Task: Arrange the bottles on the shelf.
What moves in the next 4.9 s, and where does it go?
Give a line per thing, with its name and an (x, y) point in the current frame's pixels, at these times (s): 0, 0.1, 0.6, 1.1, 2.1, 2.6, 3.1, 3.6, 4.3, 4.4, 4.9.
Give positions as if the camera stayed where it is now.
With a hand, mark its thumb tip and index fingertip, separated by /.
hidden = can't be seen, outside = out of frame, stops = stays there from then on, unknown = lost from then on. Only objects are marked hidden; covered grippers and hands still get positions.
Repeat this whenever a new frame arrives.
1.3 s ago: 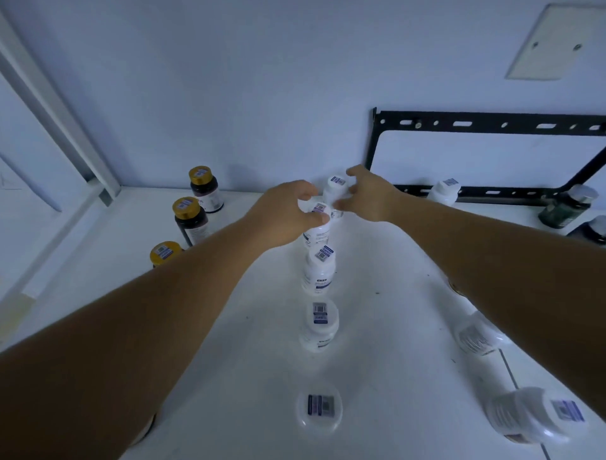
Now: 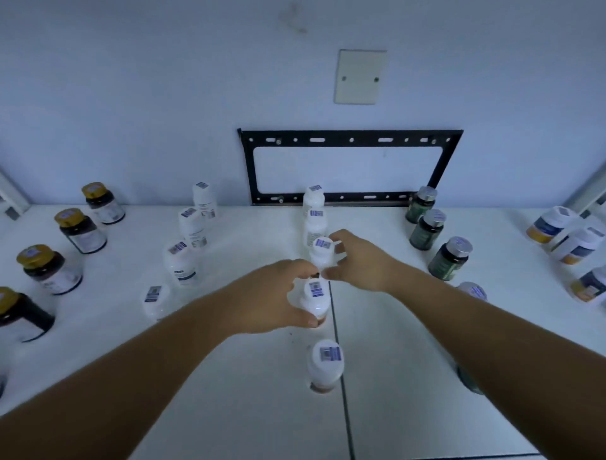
white bottle with brown label: (315, 299) (318, 301) (330, 299) (326, 302) (345, 302) (345, 302) (345, 302) hidden hidden hidden hidden
white bottle with brown label: (326, 364) (326, 364) (326, 364) (332, 364) (353, 364) (353, 364) (353, 364) hidden hidden hidden hidden
dark green bottle with silver cap: (468, 379) (468, 379) (468, 379) (468, 379) (504, 364) (481, 371) stops
dark green bottle with silver cap: (470, 295) (470, 295) (470, 295) (470, 295) (484, 304) (492, 303) (479, 302) (469, 296) stops
dark green bottle with silver cap: (450, 258) (450, 258) (450, 258) (450, 258) (450, 258) (450, 258) (439, 254) (430, 257) stops
left hand: (319, 321)/(321, 275) (325, 319)/(324, 283) (308, 314)/(301, 292) (341, 389)/(329, 351) (539, 387)/(507, 335) (500, 311)/(471, 276) (501, 301)/(466, 271) (450, 225)/(438, 213) (464, 199)/(440, 188) (504, 206)/(482, 192) outside
right hand: (321, 274)/(326, 242) (319, 276)/(323, 251) (341, 273)/(344, 247) (327, 328)/(329, 292) (476, 317)/(465, 283) (484, 260)/(481, 232) (449, 267)/(443, 242) (424, 206)/(422, 201) (485, 185)/(480, 187) (557, 195)/(546, 198) outside

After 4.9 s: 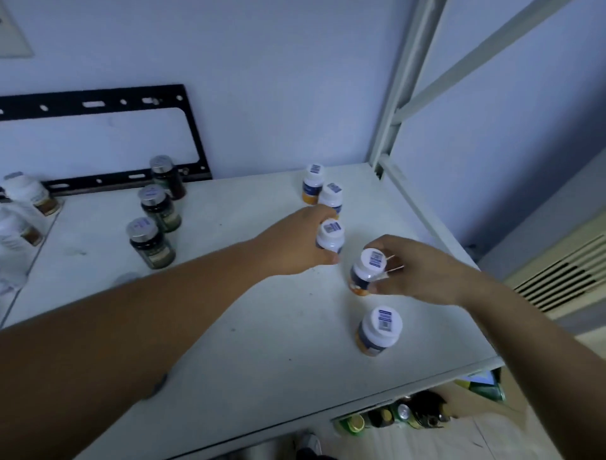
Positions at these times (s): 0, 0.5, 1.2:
white bottle with blue and orange label: (367, 270) (356, 286) (356, 286)
white bottle with blue and orange label: (329, 238) (341, 243) (341, 243)
left hand: (338, 259)/(337, 222) (350, 232)/(337, 202) (317, 179)/(311, 158)
right hand: (367, 290)/(365, 260) (380, 290)/(371, 258) (322, 207)/(326, 190)

